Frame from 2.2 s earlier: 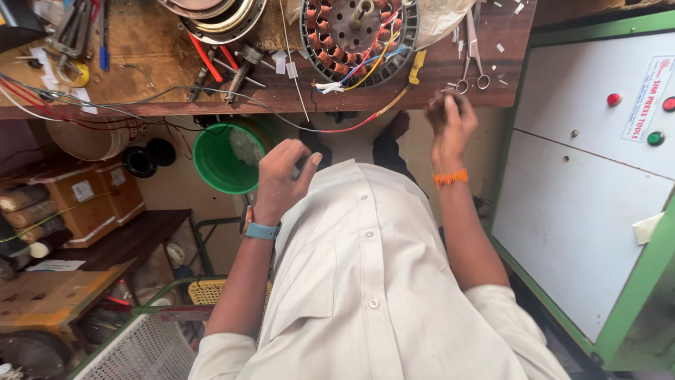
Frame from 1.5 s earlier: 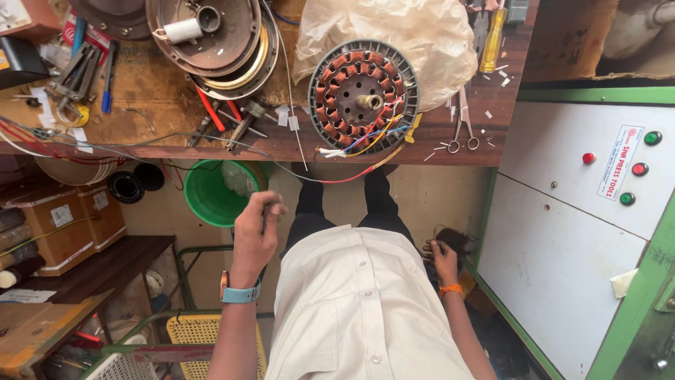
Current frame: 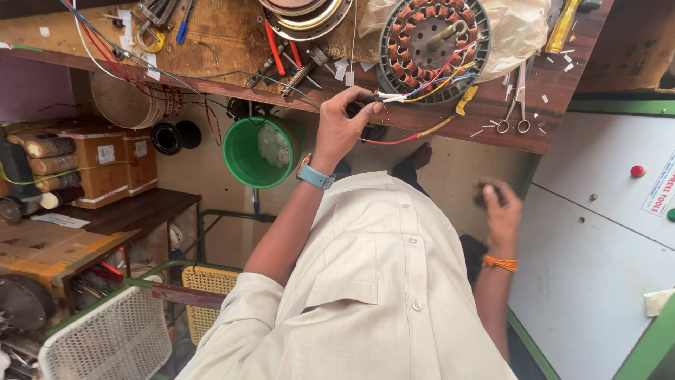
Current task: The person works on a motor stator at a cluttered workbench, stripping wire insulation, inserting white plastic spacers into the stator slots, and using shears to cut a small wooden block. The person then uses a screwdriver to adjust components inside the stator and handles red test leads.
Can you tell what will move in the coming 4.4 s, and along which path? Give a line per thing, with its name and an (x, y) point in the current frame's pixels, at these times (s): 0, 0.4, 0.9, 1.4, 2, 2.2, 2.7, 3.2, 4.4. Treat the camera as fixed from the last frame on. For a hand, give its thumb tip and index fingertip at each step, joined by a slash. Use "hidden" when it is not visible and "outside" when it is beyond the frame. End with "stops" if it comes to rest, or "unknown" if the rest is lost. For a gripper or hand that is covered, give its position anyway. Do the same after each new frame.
motor stator with copper windings and coloured leads: (433, 46) (437, 44) (433, 43) (442, 38) (442, 30) (431, 56) (436, 64) (429, 68) (429, 67)
left hand: (378, 105)/(373, 101) (384, 102)/(382, 100) (378, 108)/(379, 107) (335, 152)/(321, 129) (413, 125)/(398, 78) (381, 98)/(372, 64) (404, 96)/(399, 88) (414, 93)/(414, 81) (406, 81)/(396, 85)
right hand: (485, 186)/(479, 180) (391, 97)/(388, 82) (390, 92)/(393, 86) (412, 72)/(412, 29) (501, 34)/(496, 25) (480, 95)/(481, 79) (470, 82)/(463, 69) (428, 81)/(434, 71) (450, 78)/(453, 70)

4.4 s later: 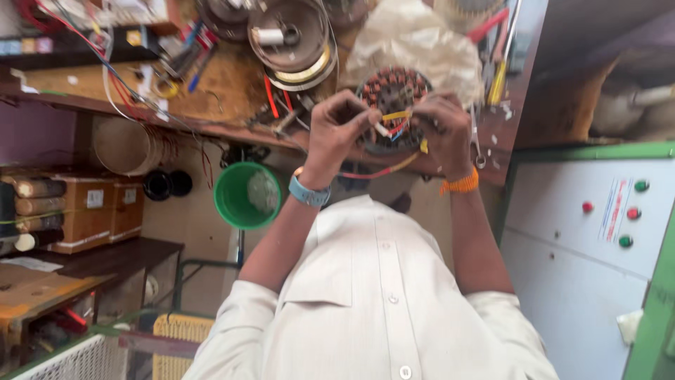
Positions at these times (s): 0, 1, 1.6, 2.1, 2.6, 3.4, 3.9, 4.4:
left hand: (375, 115)/(368, 119) (376, 120)/(363, 124) (382, 135)/(365, 136) (390, 135)/(371, 137) (399, 134)/(392, 117) (383, 116)/(377, 108) (375, 114)/(371, 107) (362, 107)/(356, 100)
right hand: (411, 119)/(413, 111) (430, 125)/(425, 124) (403, 141)/(403, 130) (404, 146)/(408, 140) (425, 115)/(429, 111) (402, 118)/(404, 108) (428, 125)/(426, 122) (413, 132)/(431, 110)

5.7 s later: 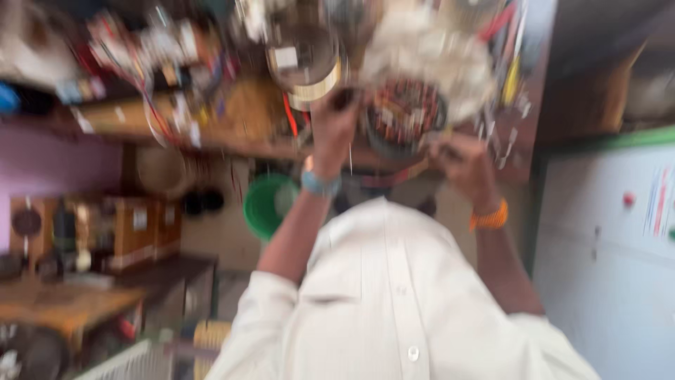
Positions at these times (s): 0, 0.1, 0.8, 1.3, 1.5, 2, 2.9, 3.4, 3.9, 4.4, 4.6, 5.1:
left hand: (365, 97)/(363, 91) (371, 97)/(369, 91) (352, 116)/(339, 101) (374, 139)/(372, 130) (395, 135)/(395, 121) (385, 121)/(382, 115) (400, 127)/(395, 121) (399, 121)/(393, 116) (396, 123)/(393, 116) (391, 136)/(386, 127) (394, 134)/(389, 128) (400, 129)/(397, 120)
right hand: (433, 149)/(428, 142) (442, 152)/(434, 146) (399, 147)/(403, 139) (419, 126)/(426, 109) (422, 119)/(428, 112) (402, 132)/(407, 124) (407, 129)/(411, 115) (402, 124)/(407, 122) (402, 127)/(404, 120) (404, 130)/(404, 124) (404, 129)/(405, 125) (417, 132)/(417, 122)

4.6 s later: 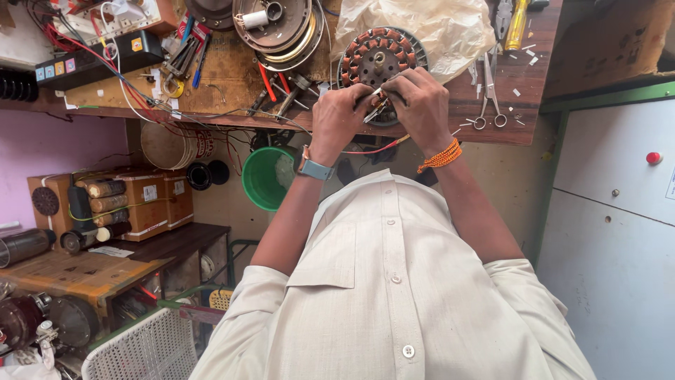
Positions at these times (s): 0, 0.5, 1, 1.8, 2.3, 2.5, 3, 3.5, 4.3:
left hand: (376, 99)/(371, 92) (383, 92)/(379, 83) (373, 111)/(369, 93) (370, 95)/(368, 84) (378, 93)/(377, 82) (379, 95)/(378, 82) (384, 96)/(386, 84) (366, 107)/(364, 87) (377, 105)/(381, 92)
right hand: (386, 92)/(387, 88) (400, 95)/(399, 85) (385, 102)/(380, 93) (399, 90)/(397, 78) (391, 91)/(391, 85) (391, 90)/(392, 85) (394, 91)/(394, 85) (393, 110)/(391, 98) (391, 103)/(388, 94)

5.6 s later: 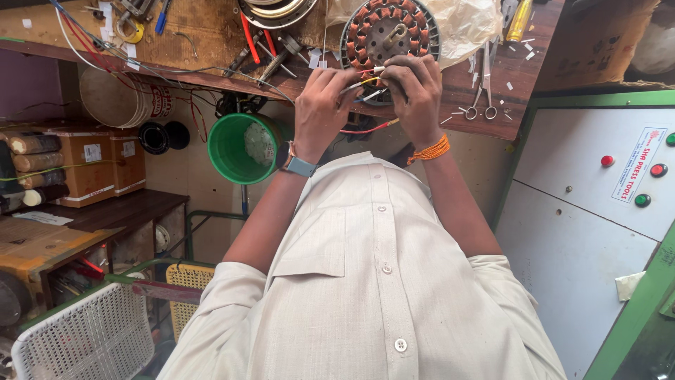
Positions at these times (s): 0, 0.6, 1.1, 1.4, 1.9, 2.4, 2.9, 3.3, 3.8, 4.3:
left hand: (360, 90)/(355, 74) (364, 86)/(361, 71) (360, 86)/(361, 81) (364, 83)/(364, 75) (375, 77)/(378, 65) (363, 91)/(365, 74) (365, 85)/(365, 73) (366, 81)/(363, 77) (359, 97)/(354, 82) (361, 83)/(363, 72)
right hand: (383, 76)/(385, 72) (378, 79)/(378, 72) (387, 84)/(381, 79) (386, 82)/(379, 77) (385, 101)/(386, 88) (374, 86)/(376, 80) stops

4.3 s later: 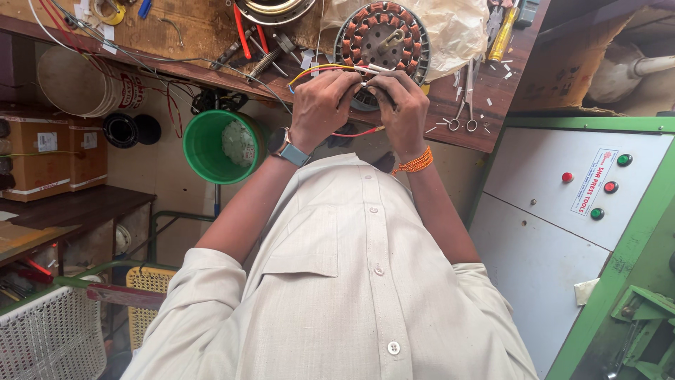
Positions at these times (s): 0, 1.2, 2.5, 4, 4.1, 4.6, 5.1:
steel scissors: (466, 101) (466, 101) (466, 101) (471, 96) (469, 97) (477, 106) (482, 111)
left hand: (356, 87)/(359, 76) (346, 106)/(344, 100) (361, 98)/(354, 96) (374, 96)/(370, 66) (349, 98)/(338, 64) (301, 131)/(300, 125) (296, 121)/(296, 118)
right hand: (371, 88)/(374, 80) (422, 96)/(411, 88) (417, 94)/(404, 90) (460, 115)/(476, 108) (464, 116)/(481, 105) (472, 127)/(484, 110) (473, 134)/(490, 114)

